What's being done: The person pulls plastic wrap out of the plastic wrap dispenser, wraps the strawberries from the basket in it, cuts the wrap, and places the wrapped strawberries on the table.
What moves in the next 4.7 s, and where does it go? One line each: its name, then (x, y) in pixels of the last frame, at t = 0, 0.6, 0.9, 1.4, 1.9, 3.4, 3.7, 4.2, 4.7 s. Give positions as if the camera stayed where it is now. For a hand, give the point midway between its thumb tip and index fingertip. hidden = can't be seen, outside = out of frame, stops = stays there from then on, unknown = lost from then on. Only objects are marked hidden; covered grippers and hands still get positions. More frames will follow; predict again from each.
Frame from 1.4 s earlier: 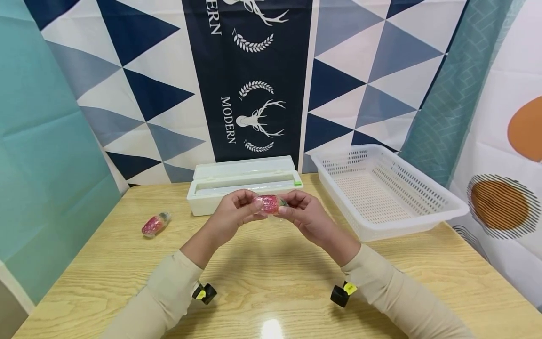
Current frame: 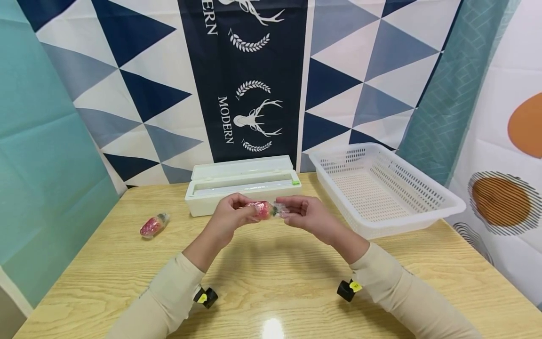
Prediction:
plastic-wrapped red strawberry: (267, 210) (266, 211) (268, 213) (269, 213) (268, 215) (217, 224) (207, 230) (178, 236) (164, 233)
left hand: (264, 207) (265, 208) (270, 210) (277, 212) (281, 218) (230, 226) (218, 232) (188, 238) (168, 237)
right hand: (290, 210) (288, 213) (291, 214) (293, 212) (292, 212) (295, 220) (296, 223) stops

